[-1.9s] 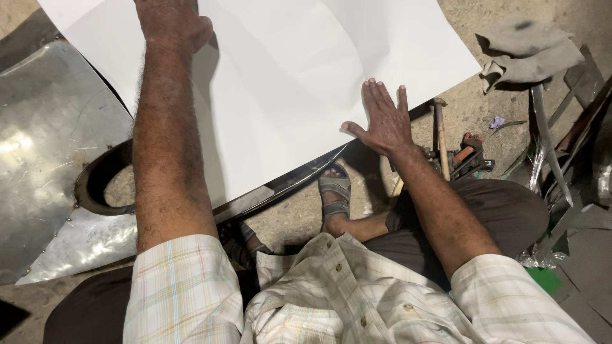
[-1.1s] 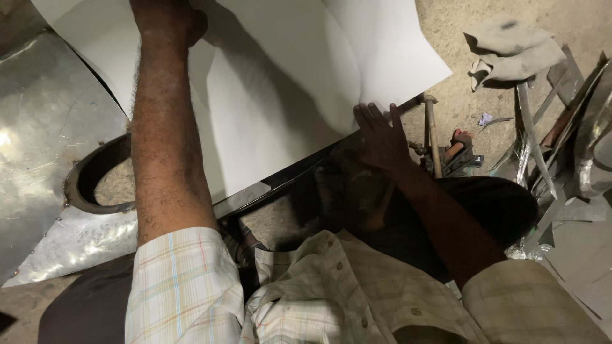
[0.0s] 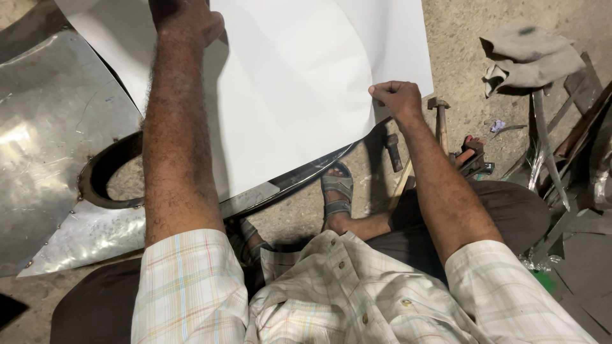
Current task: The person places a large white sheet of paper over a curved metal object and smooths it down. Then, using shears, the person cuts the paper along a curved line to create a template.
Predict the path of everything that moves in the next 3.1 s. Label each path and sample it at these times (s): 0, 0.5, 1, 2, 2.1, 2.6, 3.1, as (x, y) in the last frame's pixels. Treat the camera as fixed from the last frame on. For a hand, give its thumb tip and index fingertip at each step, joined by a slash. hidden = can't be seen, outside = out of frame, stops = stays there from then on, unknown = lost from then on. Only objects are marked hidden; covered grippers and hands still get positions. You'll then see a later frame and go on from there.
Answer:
large white paper sheet: (268, 67) (275, 69) (274, 59) (293, 34) (294, 37) (294, 40) (286, 44)
left hand: (209, 16)/(191, 7) (210, 21)/(200, 9) (209, 25)/outside (182, 5)/outside (169, 8)/outside (182, 41)/(115, 3) (238, 115)/(188, 103)
right hand: (367, 90)/(372, 90) (367, 127)/(371, 130) (355, 59)/(370, 24) (267, 17)/outside (267, 20)/outside (264, 26)/outside (263, 27)/outside

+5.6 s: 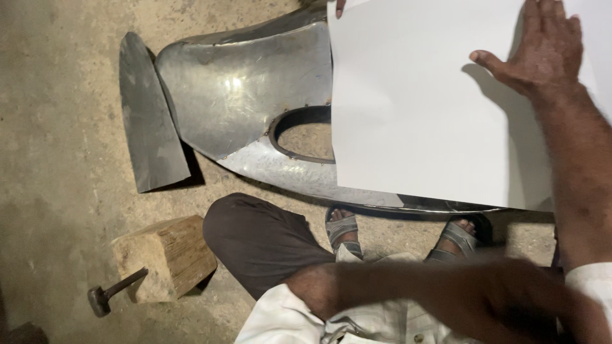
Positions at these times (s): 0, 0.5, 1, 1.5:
left hand: (539, 277)/(550, 273) (334, 116)/(325, 118) (335, 114)/(338, 122) (337, 117)/(336, 124)

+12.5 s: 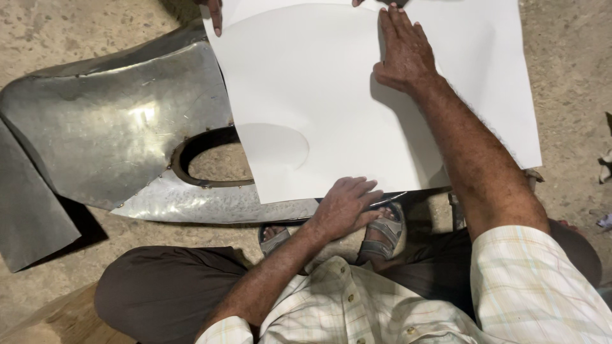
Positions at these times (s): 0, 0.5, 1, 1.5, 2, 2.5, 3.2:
large white paper sheet: (373, 81) (348, 95) (343, 96) (343, 107) (342, 113) (342, 102) (344, 83)
left hand: (380, 219)/(379, 193) (383, 235)/(385, 210) (393, 222)/(397, 194) (392, 212)/(402, 182) (392, 218)/(404, 182) (402, 213)/(402, 180) (429, 99)/(443, 83)

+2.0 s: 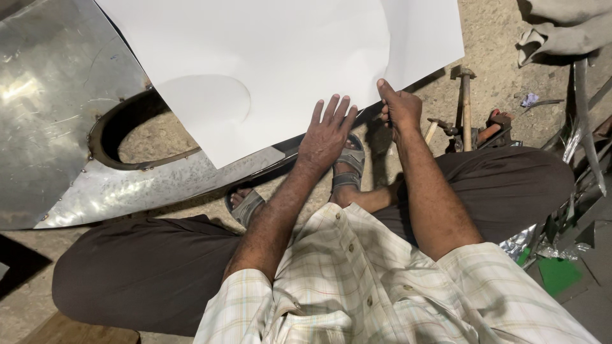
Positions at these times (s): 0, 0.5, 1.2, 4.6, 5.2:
large white paper sheet: (273, 46) (268, 32) (265, 9) (264, 5) (324, 44)
left hand: (350, 146)/(354, 107) (359, 138)/(351, 105) (358, 10)/outside outside (335, 10)/outside
right hand: (380, 82)/(386, 102) (383, 69)/(394, 78) (374, 57)/(387, 40) (353, 120)/(356, 124) (524, 248)/(517, 243)

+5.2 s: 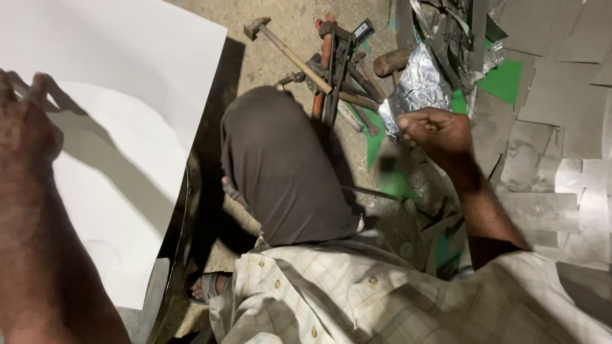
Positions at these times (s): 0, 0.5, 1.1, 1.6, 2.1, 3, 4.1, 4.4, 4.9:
large white paper sheet: (96, 134) (34, 132) (34, 132) (64, 137) (80, 133) (58, 156) (61, 204) stops
red-handled shears: (337, 81) (326, 89) (341, 63) hidden hidden outside (189, 163) (215, 139) (265, 166)
left hand: (66, 102)/(53, 52) (26, 237)/(17, 208) outside (60, 302)/(42, 317) (52, 305)/(68, 297) (74, 300)/(83, 297) (177, 170)/(205, 160) (220, 141)/(235, 138) (250, 181)/(226, 165)
right hand: (409, 123)/(403, 122) (318, 76)/(322, 49) (321, 59)/(337, 51) unknown

